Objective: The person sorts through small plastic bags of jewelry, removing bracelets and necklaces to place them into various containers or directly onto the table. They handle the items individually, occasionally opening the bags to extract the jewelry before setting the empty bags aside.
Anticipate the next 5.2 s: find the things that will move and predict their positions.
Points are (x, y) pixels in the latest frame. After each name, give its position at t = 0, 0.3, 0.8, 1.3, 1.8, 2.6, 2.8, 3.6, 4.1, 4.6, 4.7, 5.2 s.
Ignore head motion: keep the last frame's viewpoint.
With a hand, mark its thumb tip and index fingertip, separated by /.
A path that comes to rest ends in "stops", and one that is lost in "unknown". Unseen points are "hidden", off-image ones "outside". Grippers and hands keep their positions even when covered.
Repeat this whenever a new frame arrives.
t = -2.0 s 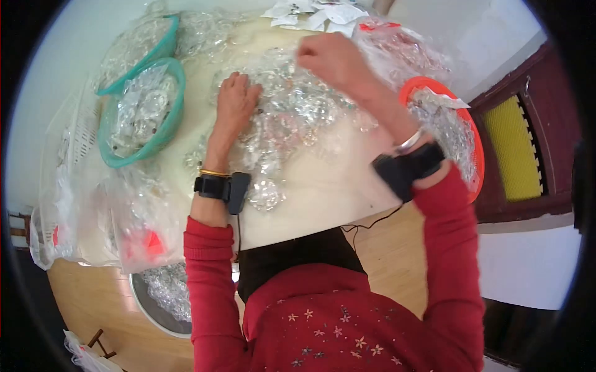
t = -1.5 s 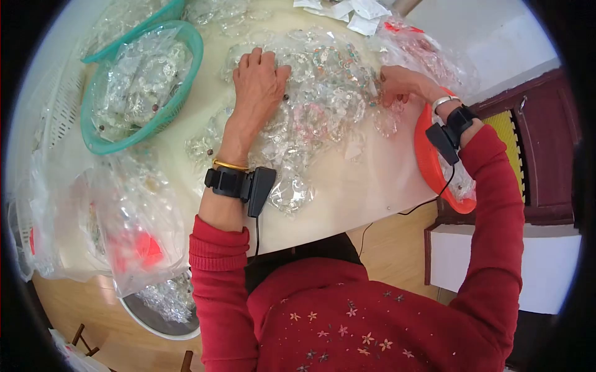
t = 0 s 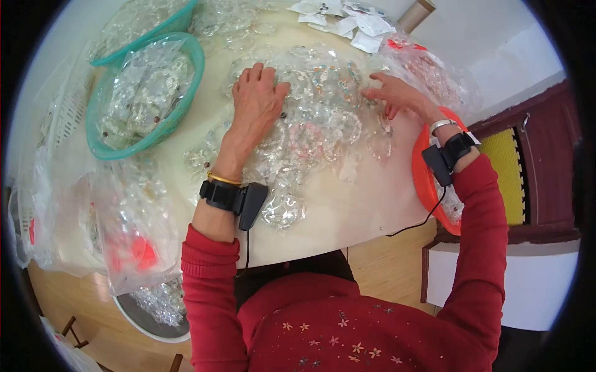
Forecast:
bagged pale bracelet with one dark bead: hidden hidden hidden hidden hidden (312, 112) (316, 118) (329, 141) (320, 152) (316, 158) stops
bagged translucent bead bracelet: hidden hidden hidden hidden hidden hidden hidden hidden (323, 129) (311, 122) (311, 120) (319, 127)
heap of bagged bracelets: (296, 158) (296, 158) (296, 158) (282, 183) (310, 128) (322, 108) stops
left hand: (282, 86)/(272, 76) (281, 83)/(274, 78) (258, 73)/(253, 61) (271, 228)/(274, 190) (297, 163)/(290, 140) (289, 116)/(289, 107) (294, 115)/(294, 108) (320, 149)/(319, 144) (311, 135)/(313, 130) (294, 117)/(295, 112) (293, 116)/(295, 112) (297, 126)/(298, 119)
right hand: (366, 91)/(375, 79) (342, 83)/(352, 72) (311, 91)/(306, 81) (293, 241)/(279, 224) (331, 153)/(326, 127) (327, 132)/(330, 112) (332, 133)/(335, 113) (341, 134)/(340, 130) (371, 138)/(359, 141) (345, 152)/(345, 141) (330, 168)/(335, 147) (323, 171)/(336, 145)

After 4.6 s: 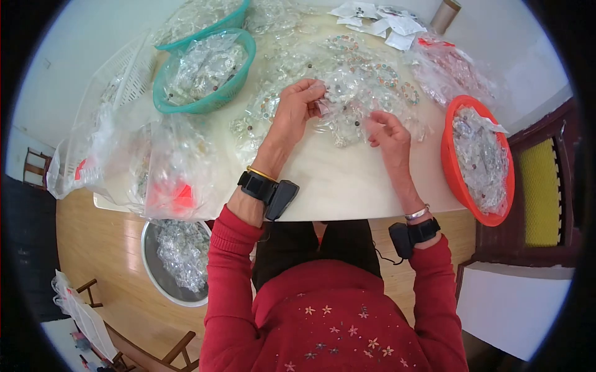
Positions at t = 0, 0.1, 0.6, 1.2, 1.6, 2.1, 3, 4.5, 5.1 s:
bagged pale bracelet with one dark bead: (346, 127) (346, 127) (346, 127) (352, 132) (343, 131) (359, 151) stops
bagged pale pink bead bracelet: hidden hidden hidden hidden hidden hidden (330, 96) (360, 114) (366, 112)
bagged translucent bead bracelet: (339, 96) (339, 94) (345, 100) (340, 118) (325, 107) (308, 88) hidden hidden hidden
left hand: (324, 91)/(326, 88) (324, 90)/(326, 88) (327, 97)/(328, 93) (325, 111)/(325, 114) (310, 90)/(311, 94) (295, 66)/(295, 67) (320, 109)/(322, 95) (347, 101)/(350, 106) (345, 100)/(347, 110)
right hand: (370, 125)/(371, 117) (355, 136)/(361, 120) (351, 141)/(362, 118) (352, 139)/(359, 121) (347, 142)/(353, 121) (338, 155)/(339, 122) (344, 143)/(358, 114) (372, 119)/(369, 129) (387, 116)/(378, 132)

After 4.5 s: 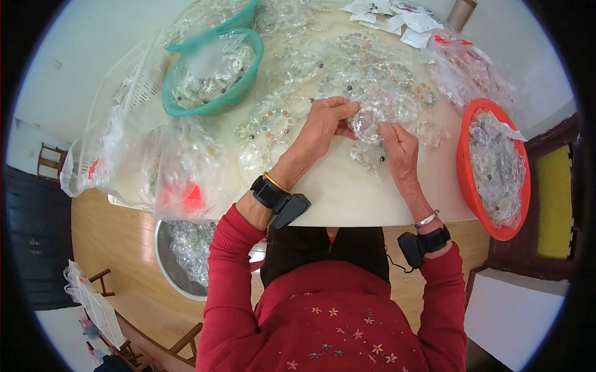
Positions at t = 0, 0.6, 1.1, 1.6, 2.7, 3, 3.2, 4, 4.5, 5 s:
bagged pale pink bead bracelet: (371, 118) (377, 116) (375, 109) (376, 110) (377, 112) (376, 112) (376, 111) (371, 114) (364, 98) (335, 66)
right hand: (383, 124)/(381, 133) (399, 121)/(391, 137) (379, 127)/(382, 138) (385, 126)/(384, 138) unknown

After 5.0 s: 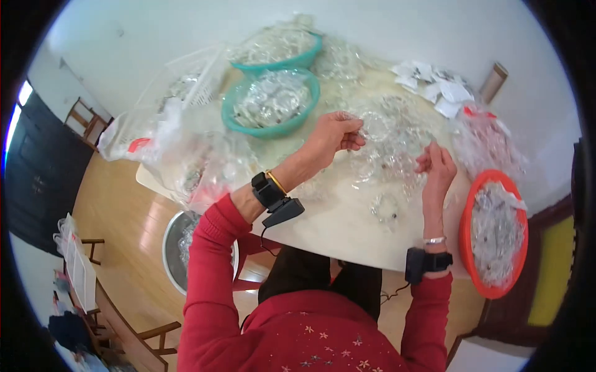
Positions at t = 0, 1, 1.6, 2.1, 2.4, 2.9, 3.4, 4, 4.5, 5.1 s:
bagged pale pink bead bracelet: (375, 126) (361, 102) hidden hidden hidden hidden hidden hidden hidden hidden
bagged clear bead bracelet: hidden hidden (391, 148) (399, 158) (401, 157) (360, 67) hidden hidden hidden hidden
bagged lilac bead bracelet: hidden hidden hidden hidden hidden hidden (399, 177) (389, 161) (400, 169) (400, 180)
left hand: (357, 118)/(358, 123) (361, 110)/(360, 103) (372, 133)/(375, 132) (390, 150)/(391, 150) (387, 149)/(388, 153) (354, 63)/(358, 62) (390, 175)/(387, 163) (383, 144)/(382, 144) (393, 159)/(393, 158) (394, 169)/(392, 167)
right hand: (432, 145)/(425, 150) (423, 151)/(416, 153) (414, 156)/(415, 146) (411, 157)/(408, 156) (421, 153)/(417, 161) (428, 150)/(423, 156) (423, 150)/(416, 154) (403, 155)/(406, 147) (405, 158)/(403, 157) (404, 163)/(404, 155)

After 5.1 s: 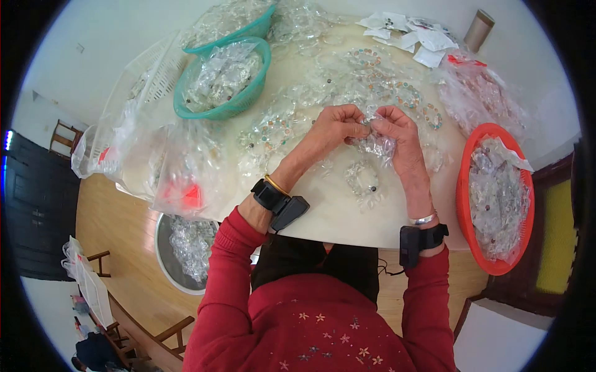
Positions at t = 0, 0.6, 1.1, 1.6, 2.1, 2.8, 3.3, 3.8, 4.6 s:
bagged lilac bead bracelet: (375, 142) (376, 141) (372, 139) (370, 133) (371, 132) (368, 133) (372, 135) (366, 126) (366, 114)
left hand: (367, 130)/(364, 128) (367, 129)/(364, 128) (363, 122)/(364, 123) (360, 118)/(359, 120) stops
right hand: (378, 122)/(377, 113) (376, 122)/(386, 123) (372, 123)/(381, 128) (374, 119)/(378, 126) (374, 118)/(375, 123) (376, 120)/(376, 122) (375, 123)/(378, 124) (373, 121)/(378, 124) (404, 99)/(392, 105)

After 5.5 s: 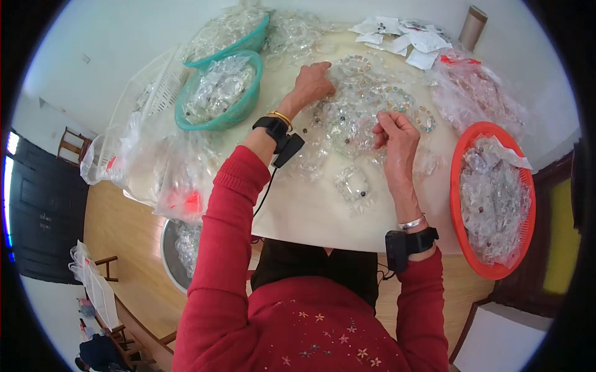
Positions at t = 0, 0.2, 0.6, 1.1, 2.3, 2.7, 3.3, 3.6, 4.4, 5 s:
small clear bag of silvery jewelry: (335, 82) (332, 78) (342, 95) (365, 124) (202, 224) (163, 232) (128, 223) (115, 218) hidden hidden
left hand: (331, 82)/(326, 65) (327, 80)/(324, 69) (320, 93)/(327, 88) (342, 119)/(346, 109) (193, 224)/(194, 218) (161, 240)/(159, 232) (127, 233)/(127, 230) (112, 223)/(112, 219) (92, 129)/(93, 119) (298, 161)/(303, 134)
right hand: (383, 114)/(379, 118) (381, 114)/(376, 119) (367, 114)/(356, 113) (361, 124)/(358, 118) (367, 119)/(363, 125) (372, 122)/(370, 125) (364, 123)/(363, 126) (368, 125)/(367, 127) (356, 130)/(355, 133) (340, 157)/(342, 143)

